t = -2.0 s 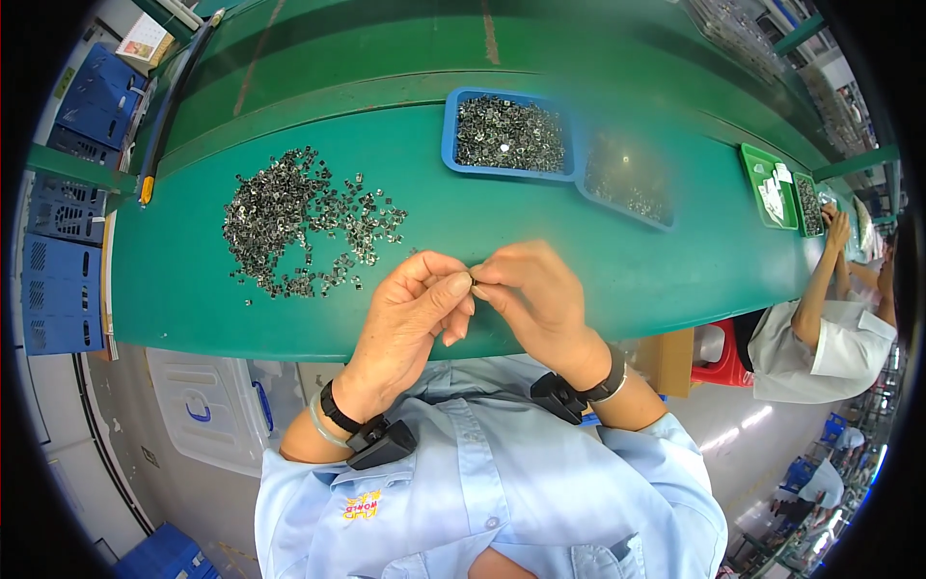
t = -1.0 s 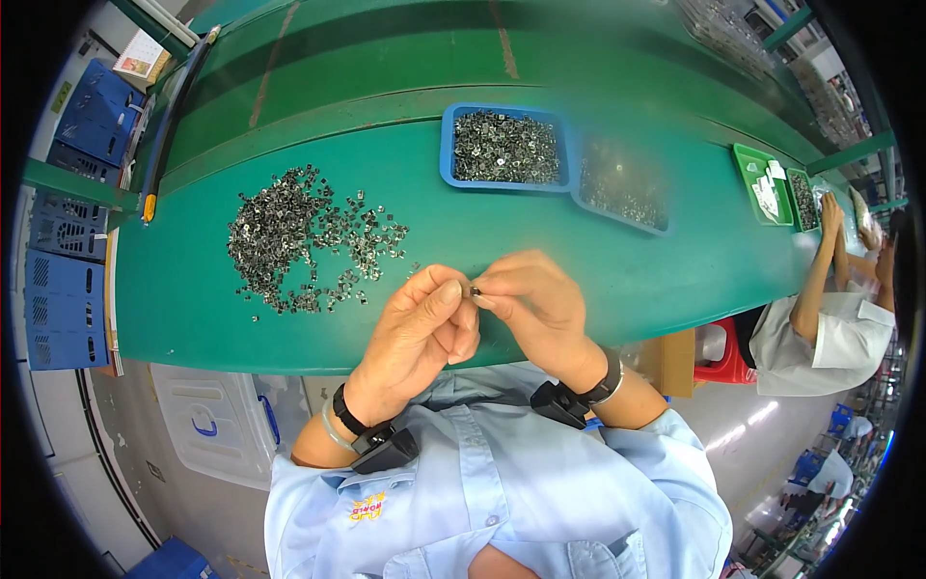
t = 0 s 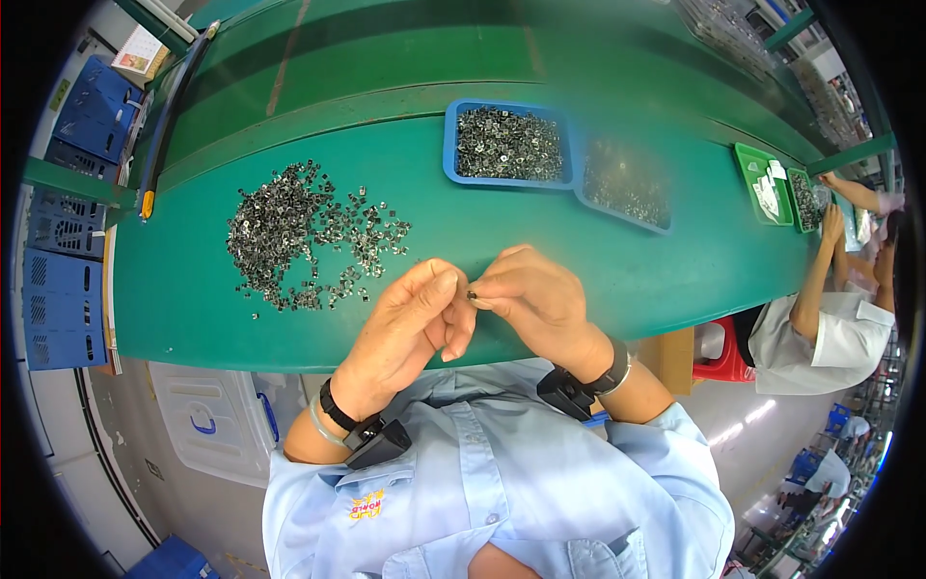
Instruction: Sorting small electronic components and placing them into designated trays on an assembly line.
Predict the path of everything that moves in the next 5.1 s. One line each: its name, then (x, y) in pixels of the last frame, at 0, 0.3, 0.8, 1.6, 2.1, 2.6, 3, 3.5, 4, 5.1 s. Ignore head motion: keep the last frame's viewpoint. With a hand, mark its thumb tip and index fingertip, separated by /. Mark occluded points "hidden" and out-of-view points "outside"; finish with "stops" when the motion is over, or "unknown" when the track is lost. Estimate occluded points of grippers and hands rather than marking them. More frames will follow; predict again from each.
small black and silver component: (472, 295) (475, 299) (464, 276) hidden hidden hidden hidden hidden hidden hidden
small black and silver component: hidden hidden hidden hidden (411, 271) (455, 279) (451, 286) (456, 284) (456, 294) (458, 291)
left hand: (452, 278)/(463, 295) (458, 280)/(466, 300) (428, 260)/(442, 276) (374, 279)/(389, 285) (402, 270)/(418, 276) (438, 275)/(453, 281) (436, 279)/(445, 285) (439, 279)/(449, 284) (434, 283)/(447, 292) (441, 278)/(450, 290)
right hand: (481, 301)/(481, 290) (479, 306)/(484, 294) (475, 277)/(479, 265) (422, 271)/(421, 257) (433, 296)/(433, 280) (467, 290)/(469, 273) (460, 293)/(461, 280) stops

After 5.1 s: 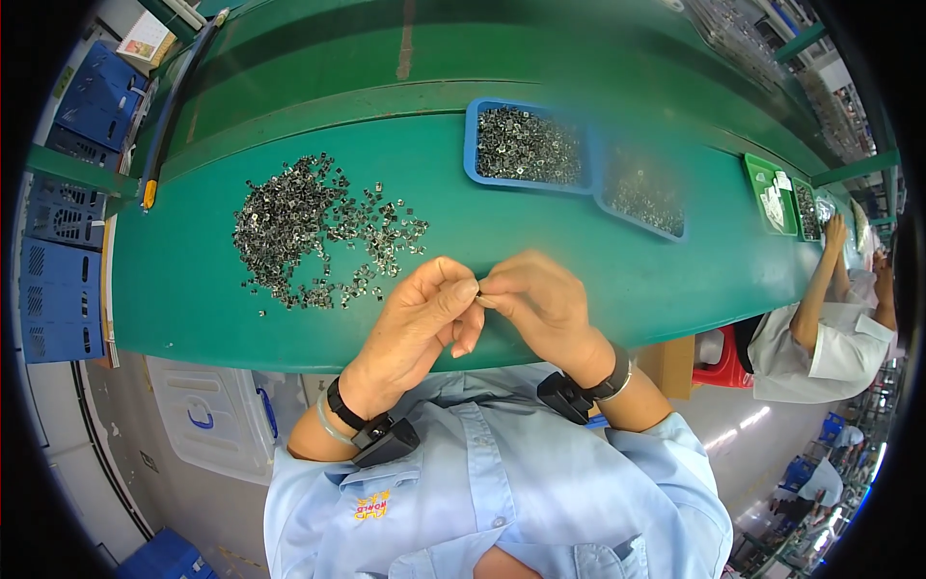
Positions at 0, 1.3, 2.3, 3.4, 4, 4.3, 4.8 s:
small black and silver component: hidden (436, 284) (463, 281) (463, 285) (467, 289) (468, 287) hidden
left hand: (463, 281)/(471, 293) (413, 279)/(428, 286) (445, 272)/(461, 284) (439, 276)/(454, 285) (449, 277)/(453, 288) (440, 268)/(455, 293) (434, 272)/(439, 290)
right hand: (482, 299)/(488, 287) (450, 292)/(447, 276) (470, 290)/(473, 276) (469, 291)/(475, 278) (471, 295)/(474, 283) (470, 295)/(474, 283) (447, 284)/(447, 274)

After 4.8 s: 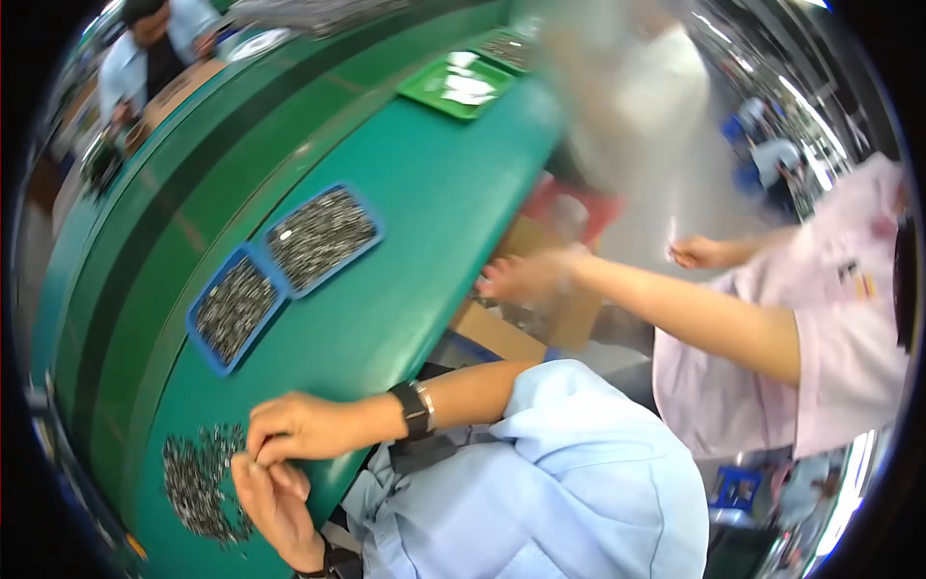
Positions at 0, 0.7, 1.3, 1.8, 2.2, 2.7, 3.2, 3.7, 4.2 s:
small black and silver component: hidden hidden (258, 440) (275, 445) (271, 447) (280, 434) (282, 450) (279, 442) (285, 444)
left hand: (250, 465)/(270, 467) (260, 477)/(269, 473) (256, 487)/(266, 483) (267, 456)/(280, 445) (262, 449)/(281, 442) (264, 443)/(280, 432) (264, 453)/(278, 452) (262, 446)/(275, 445) unknown
right hand: (267, 461)/(264, 454) (248, 299)/(244, 289) (267, 438)/(257, 432) (288, 450)/(270, 443) (286, 447)/(266, 437) (292, 432)/(280, 427) (294, 448)/(283, 445) (295, 438)/(279, 434) (295, 442)/(284, 441)

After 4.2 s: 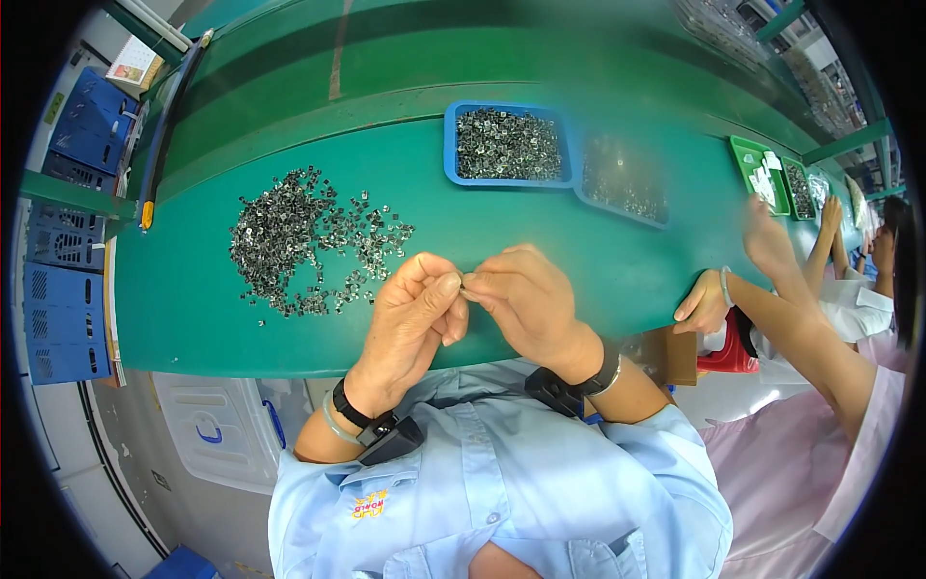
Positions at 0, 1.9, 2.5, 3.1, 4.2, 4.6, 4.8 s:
small black and silver component: (463, 285) (478, 284) (482, 282) (482, 283) (480, 279) stops
right hand: (470, 292)/(471, 283) (479, 288)/(484, 281) stops

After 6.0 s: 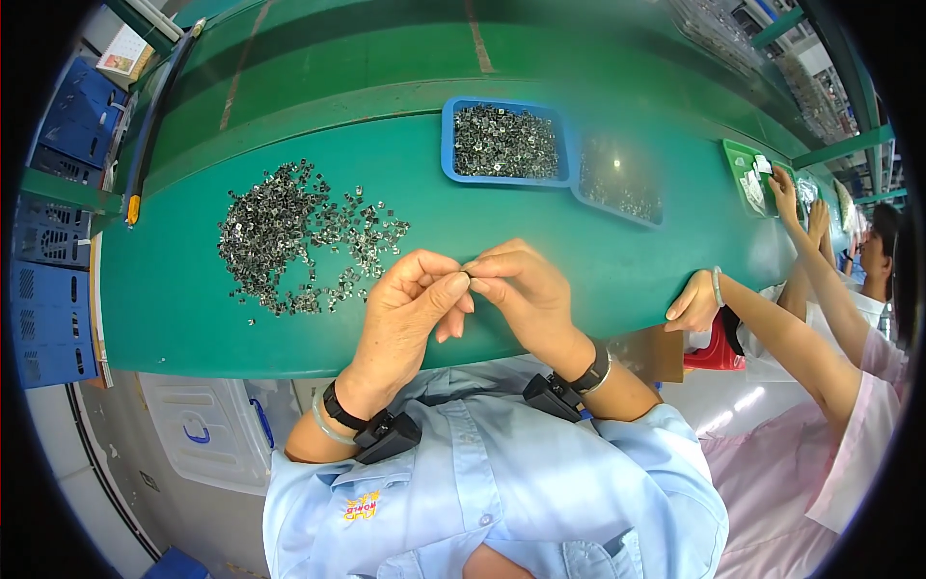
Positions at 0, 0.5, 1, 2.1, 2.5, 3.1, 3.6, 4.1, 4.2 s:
small black and silver component: hidden hidden hidden (442, 267) (448, 269) (450, 275) (451, 282) (459, 280) (463, 280)
left hand: (454, 275)/(461, 277) (451, 271)/(459, 274) (392, 280)/(405, 257) (422, 267)/(445, 267) (428, 268)/(449, 274) (434, 273)/(451, 279) stops
right hand: (473, 287)/(472, 273) (468, 277)/(468, 263) (442, 208)/(440, 193) (449, 279)/(446, 259) (460, 278)/(458, 260) (460, 283)/(462, 269) (458, 291)/(460, 278) (466, 288)/(470, 276) (467, 291)/(472, 277)

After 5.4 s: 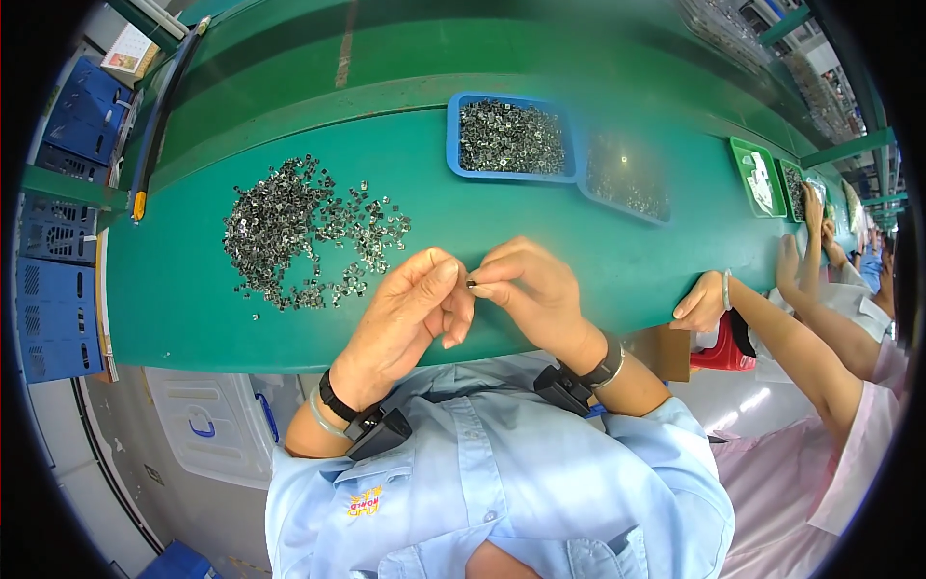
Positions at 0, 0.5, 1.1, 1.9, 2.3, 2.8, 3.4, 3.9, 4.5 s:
small black and silver component: hidden hidden hidden (449, 264) (465, 269) (461, 272) (467, 275) (467, 286) (469, 283)
left hand: (446, 261)/(459, 285) (457, 269)/(467, 281) (415, 285)/(428, 283) (433, 258)/(455, 268) (450, 267)/(463, 275) (447, 269)/(461, 276) (452, 271)/(461, 278) (446, 276)/(459, 282) (455, 270)/(458, 285)
right hand: (474, 289)/(480, 280) (473, 288)/(478, 279) (423, 192)/(421, 180) (455, 278)/(458, 259) (475, 281)/(473, 262) (469, 283)/(471, 270) (473, 284)/(476, 271) (475, 292)/(480, 278) (474, 288)/(477, 281)

